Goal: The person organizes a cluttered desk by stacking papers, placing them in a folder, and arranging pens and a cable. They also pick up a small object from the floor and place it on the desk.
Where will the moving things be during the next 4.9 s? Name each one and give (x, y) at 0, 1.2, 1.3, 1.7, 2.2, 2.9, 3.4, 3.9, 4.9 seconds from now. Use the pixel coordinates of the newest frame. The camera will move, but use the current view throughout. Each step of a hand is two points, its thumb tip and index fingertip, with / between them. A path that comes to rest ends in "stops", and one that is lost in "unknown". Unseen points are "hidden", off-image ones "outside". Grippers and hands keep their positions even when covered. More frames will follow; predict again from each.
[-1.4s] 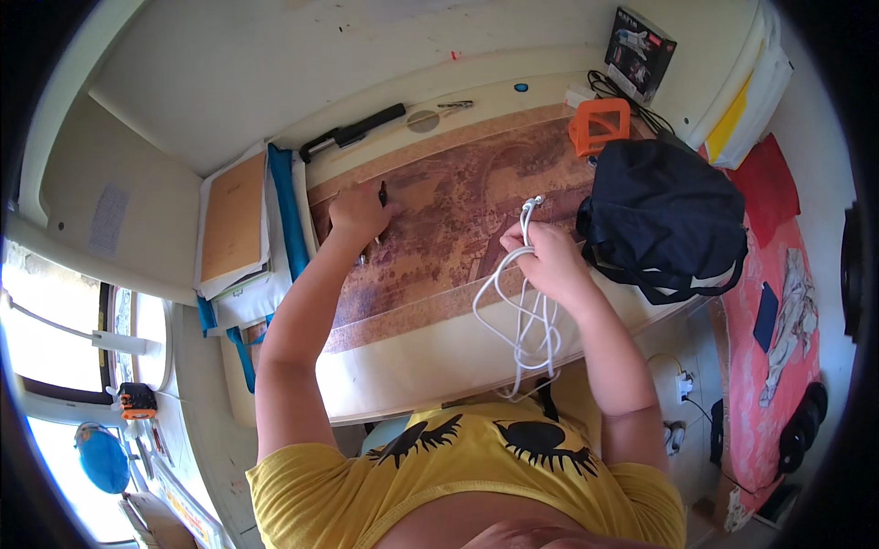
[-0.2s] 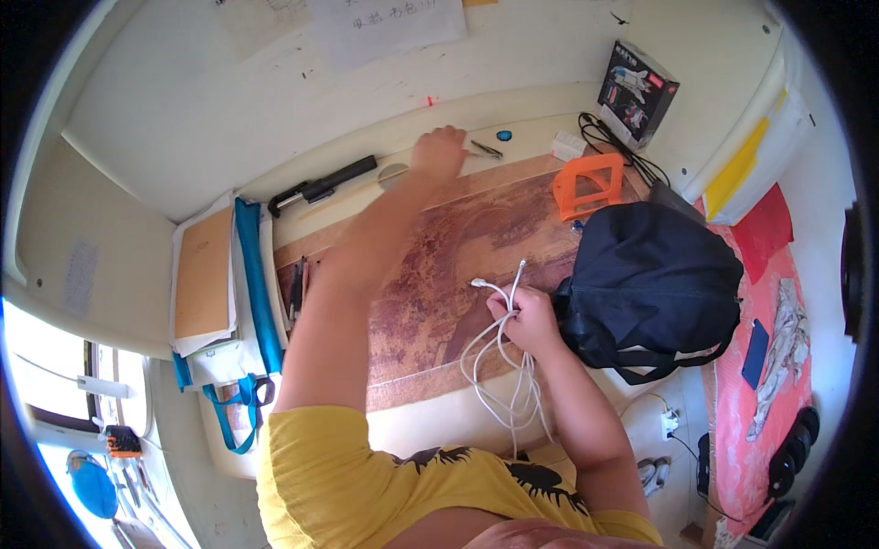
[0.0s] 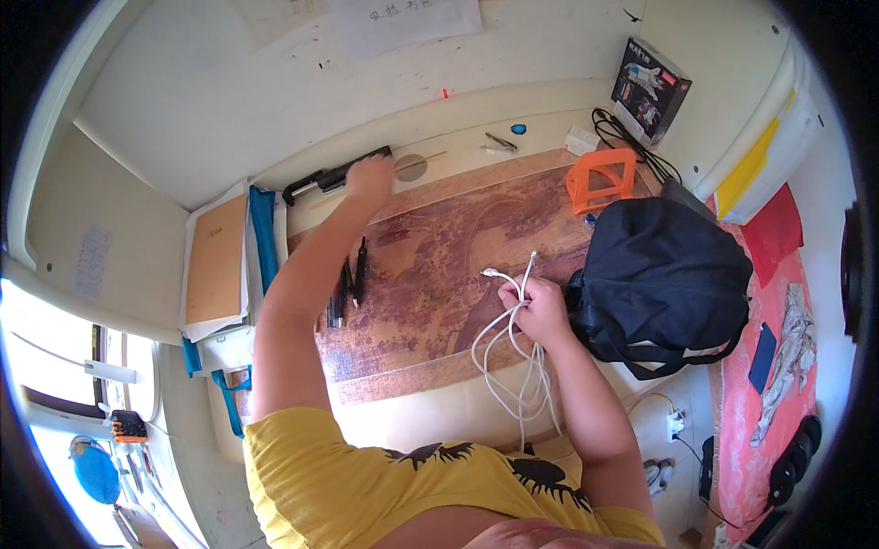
white charging cable: (516, 340) (511, 345) (510, 345) (510, 344) (508, 344) (517, 389) (506, 342) (529, 354) (363, 411)
thin wooden stick: (385, 173) (503, 125) (496, 126) (499, 124) (489, 125) stops
white charger block: (581, 141) (581, 141) (581, 141) (581, 141) (575, 136) (660, 167) stops
left hand: (388, 176)/(387, 169) (510, 135)/(514, 130) (510, 135)/(512, 129) (522, 136)/(527, 120) (570, 144)/(574, 122) (656, 176)/(656, 156) (513, 222)/(506, 188) (462, 373)/(440, 309) (351, 374)/(358, 369)
right hand: (503, 295)/(507, 290) (499, 298)/(502, 292) (497, 299)/(499, 293) (498, 295)/(500, 291) (500, 297)/(501, 291) (489, 290)/(492, 285) (503, 281)/(500, 277) (513, 275)/(504, 270) (516, 348)/(506, 309)

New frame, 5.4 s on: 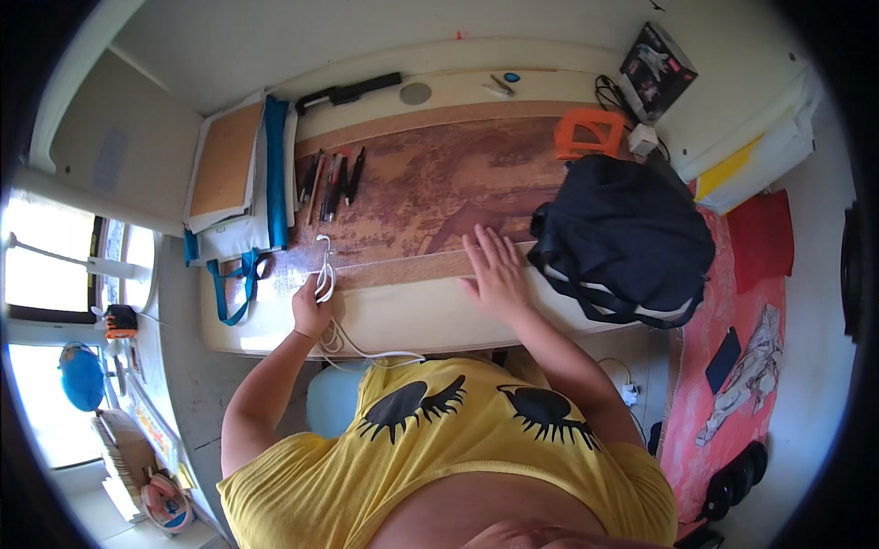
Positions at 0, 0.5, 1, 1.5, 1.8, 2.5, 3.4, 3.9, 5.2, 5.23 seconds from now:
white charging cable: (330, 309) (364, 344) (389, 441) (375, 409) (377, 436) (351, 318) (353, 308) (347, 302) (553, 486) (559, 483)
left hand: (324, 293)/(327, 276) (345, 328)/(344, 321) (383, 431)/(390, 426) (373, 404)/(381, 405) (385, 429)/(392, 432) (356, 317)/(349, 306) (350, 311)/(350, 311) (351, 304)/(347, 305) (553, 494)/(549, 493) (558, 491)/(553, 490)
right hand: (466, 280)/(470, 238) (537, 315)/(523, 288) (521, 303)/(523, 290) (418, 211)/(396, 204) (371, 188)/(347, 184) (380, 195)/(349, 186) (348, 190)/(326, 193) (373, 281)/(349, 263) (390, 458)/(377, 433) (388, 462)/(376, 434)

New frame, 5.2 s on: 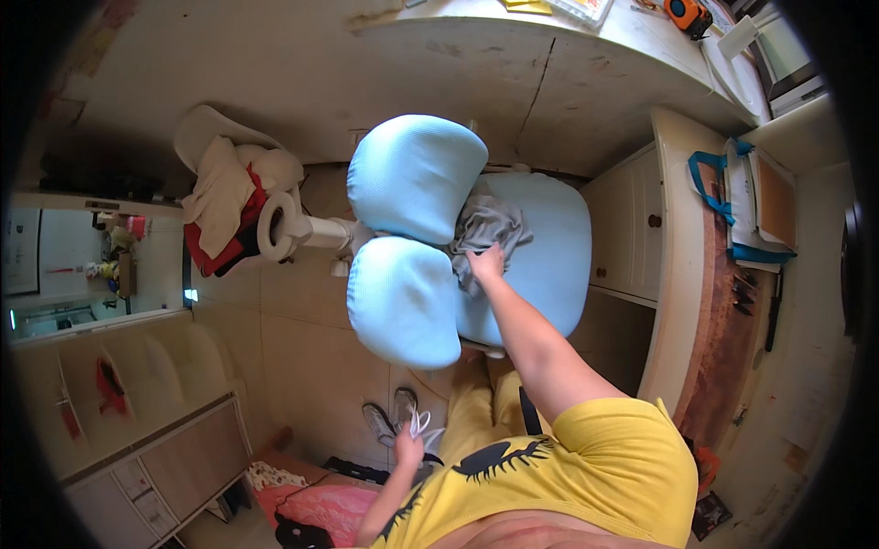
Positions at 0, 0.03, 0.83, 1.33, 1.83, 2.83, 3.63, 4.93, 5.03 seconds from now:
white charging cable: (418, 425) (419, 430) (481, 385) (513, 317) (713, 321) (712, 371) stops
light blue desk chair: (456, 250) (456, 250) (456, 250) (456, 250) (456, 250) (456, 249) (381, 276) (366, 288) (365, 289)
left hand: (419, 432)/(416, 425) (420, 435)/(417, 428) (483, 401)/(482, 395) (537, 327)/(534, 337) (539, 332)/(542, 310) (293, 248)/(284, 240) (247, 335)/(244, 333) (449, 330)/(440, 321) (463, 327)/(454, 317)
right hand: (470, 254)/(500, 242) (465, 251)/(500, 241) (504, 358)/(494, 326) (499, 389)/(503, 349) (712, 360)/(712, 343) (638, 363)/(674, 332) (638, 362)/(673, 331) (643, 326)/(673, 298) (643, 326)/(673, 299)

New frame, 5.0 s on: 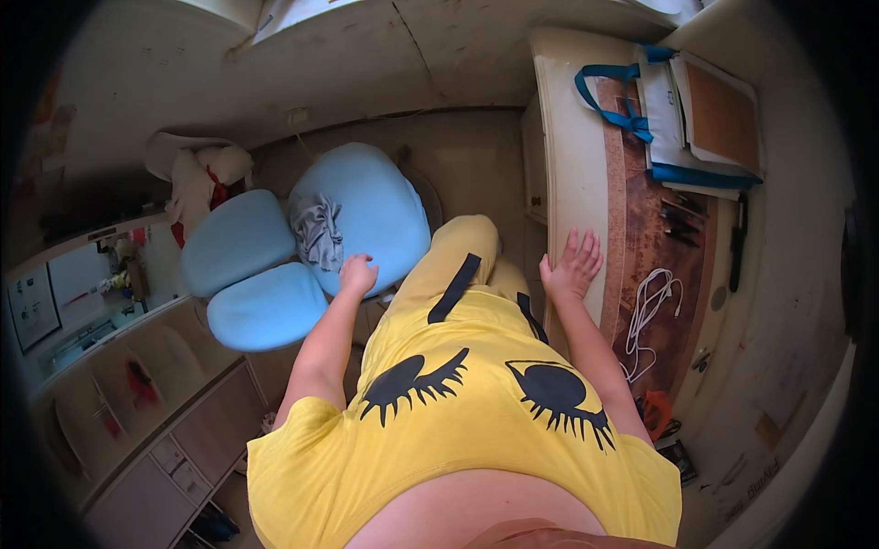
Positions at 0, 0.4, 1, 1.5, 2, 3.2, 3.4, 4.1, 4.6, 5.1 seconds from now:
light blue desk chair: (302, 247) (295, 250) (298, 273) (301, 284) stops
left hand: (376, 268)/(370, 260) (389, 254)/(384, 246) (391, 236)/(384, 222) (456, 169)/(454, 163) (460, 184)/(459, 174) stops
right hand: (548, 258)/(577, 228) (547, 255)/(576, 225) (477, 212)/(481, 198) (489, 158)/(492, 155) (489, 124)/(490, 123) (489, 123)/(492, 122) (489, 124)/(491, 122) (484, 124)/(488, 125) (487, 128)/(490, 125) (478, 134)/(480, 132)

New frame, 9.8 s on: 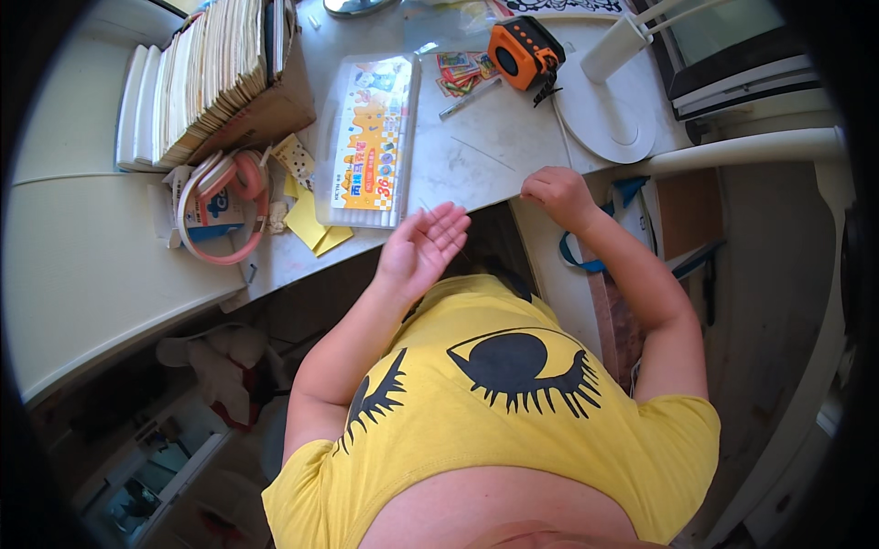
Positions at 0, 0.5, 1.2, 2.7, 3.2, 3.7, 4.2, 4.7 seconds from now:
left hand: (422, 210)/(452, 206) (514, 238)/(518, 220) (522, 212)/(520, 201) (526, 206)/(523, 186) (523, 207)/(520, 184) (515, 196)/(512, 185) (522, 217)/(527, 212) (500, 198)/(507, 194)
right hand: (530, 197)/(534, 194) (531, 198)/(533, 195) (534, 203)/(531, 197) (527, 197)/(530, 193) (548, 182)/(552, 178) (602, 198)/(597, 201) (614, 225)/(611, 225) (573, 195)/(575, 190)

